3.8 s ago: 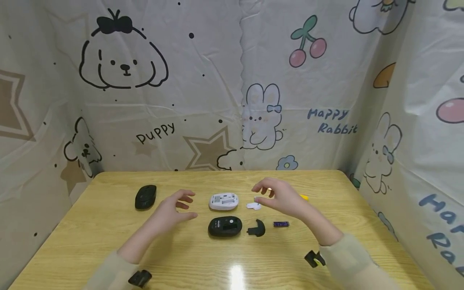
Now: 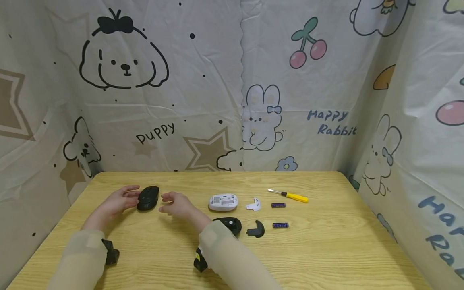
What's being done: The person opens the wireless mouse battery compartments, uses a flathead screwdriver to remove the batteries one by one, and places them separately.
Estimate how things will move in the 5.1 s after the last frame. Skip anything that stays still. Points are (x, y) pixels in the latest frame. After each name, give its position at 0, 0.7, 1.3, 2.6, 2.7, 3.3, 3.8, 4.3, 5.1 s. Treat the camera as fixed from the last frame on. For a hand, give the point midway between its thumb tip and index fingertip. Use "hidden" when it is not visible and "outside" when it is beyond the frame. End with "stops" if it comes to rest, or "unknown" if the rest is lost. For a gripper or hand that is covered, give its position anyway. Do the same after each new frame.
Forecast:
black wireless mouse: (148, 198) (153, 202) (158, 202) (172, 183) (174, 182) (186, 177) (197, 177) (212, 179) (231, 193)
left hand: (143, 192) (148, 197) (153, 199) (164, 178) (166, 178) (178, 173) (189, 172) (204, 174) (222, 188)
right hand: (162, 201) (163, 204) (167, 203) (184, 181) (186, 179) (198, 174) (210, 174) (226, 175) (245, 188)

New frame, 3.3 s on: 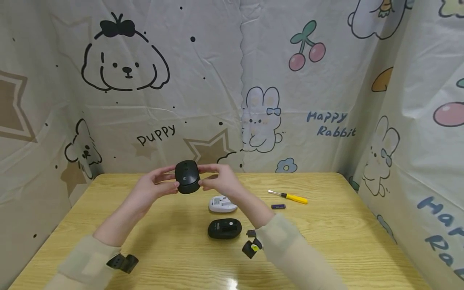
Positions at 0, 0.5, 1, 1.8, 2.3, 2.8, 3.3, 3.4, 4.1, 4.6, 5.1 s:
black wireless mouse: (187, 176) (198, 176) (214, 178) (233, 192) (235, 204) (236, 211) (237, 215) (237, 215) (236, 215) (233, 214) (232, 213)
left hand: (179, 174) (190, 173) (204, 175) (223, 189) (224, 201) (225, 209) (226, 213) stops
right hand: (198, 175) (210, 175) (226, 176) (245, 189) (246, 201) (247, 207) (247, 213) (247, 214) (246, 213) (243, 211) (242, 212)

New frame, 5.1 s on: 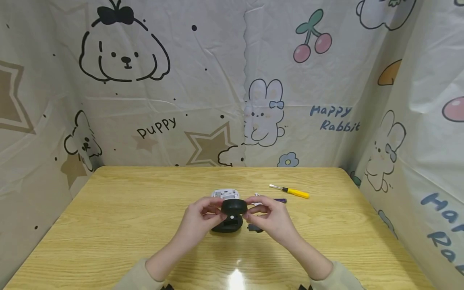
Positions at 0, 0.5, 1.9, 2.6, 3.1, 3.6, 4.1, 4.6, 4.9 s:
black wireless mouse: (234, 208) (233, 209) (234, 224) (236, 231) (241, 218) (239, 215) (238, 216) (237, 218) (237, 220)
black battery cover: hidden (236, 200) (241, 209) (246, 221) (254, 215) (254, 217) (253, 219) (251, 225) (253, 220)
left hand: (226, 208) (226, 209) (229, 215) (231, 218) (231, 210) (235, 214) (235, 215) (234, 217) (235, 219)

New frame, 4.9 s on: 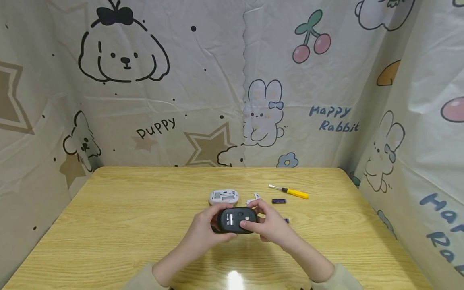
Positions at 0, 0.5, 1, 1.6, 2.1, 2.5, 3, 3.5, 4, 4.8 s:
black wireless mouse: (236, 220) (237, 222) (237, 221) (235, 219) (234, 220) (229, 220) (221, 220) (217, 218) (217, 214) (220, 213)
black battery cover: (252, 221) (253, 223) (255, 222) (253, 225) (254, 226) (256, 225) (259, 229) (261, 246) (263, 253) (262, 254)
purple battery: hidden hidden hidden (237, 225) (236, 226) (234, 226) (226, 225) (223, 222) (222, 218) (226, 217)
left hand: (234, 219) (235, 221) (235, 221) (233, 218) (231, 219) (226, 219) (216, 219) (214, 217) (213, 213) (217, 211)
right hand: (243, 214) (242, 215) (243, 214) (248, 210) (251, 211) (255, 213) (258, 219) (258, 233) (260, 241) (261, 243)

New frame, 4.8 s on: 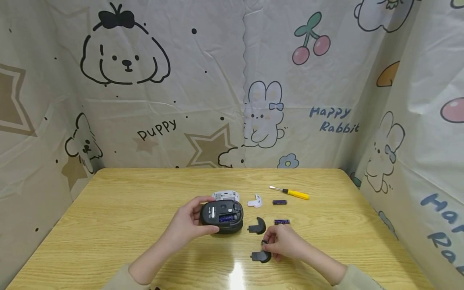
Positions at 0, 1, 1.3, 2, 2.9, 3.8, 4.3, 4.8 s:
yellow flathead screwdriver: (294, 193) (294, 193) (294, 193) (294, 193) (292, 191) (294, 188) (298, 185) (303, 179)
right hand: (262, 244) (277, 201) (283, 193) (292, 188) (291, 192) (293, 187) (296, 183) (296, 176)

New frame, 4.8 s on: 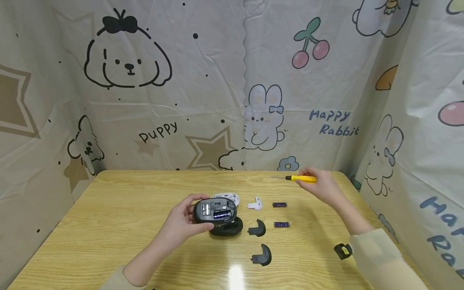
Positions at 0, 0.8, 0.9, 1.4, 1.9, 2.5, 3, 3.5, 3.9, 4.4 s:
yellow flathead screwdriver: (299, 178) (298, 174) (299, 176) (281, 183) hidden (264, 208) (261, 208) (261, 210) (255, 213) (261, 206)
left hand: (212, 210) (212, 207) (211, 207) (211, 206) (214, 208) (216, 210) (218, 211) (219, 212) (221, 212) (213, 210)
right hand: (296, 178) (298, 174) (298, 175) (293, 183) (284, 196) (273, 211) (268, 213) (265, 215) (261, 216) (268, 209)

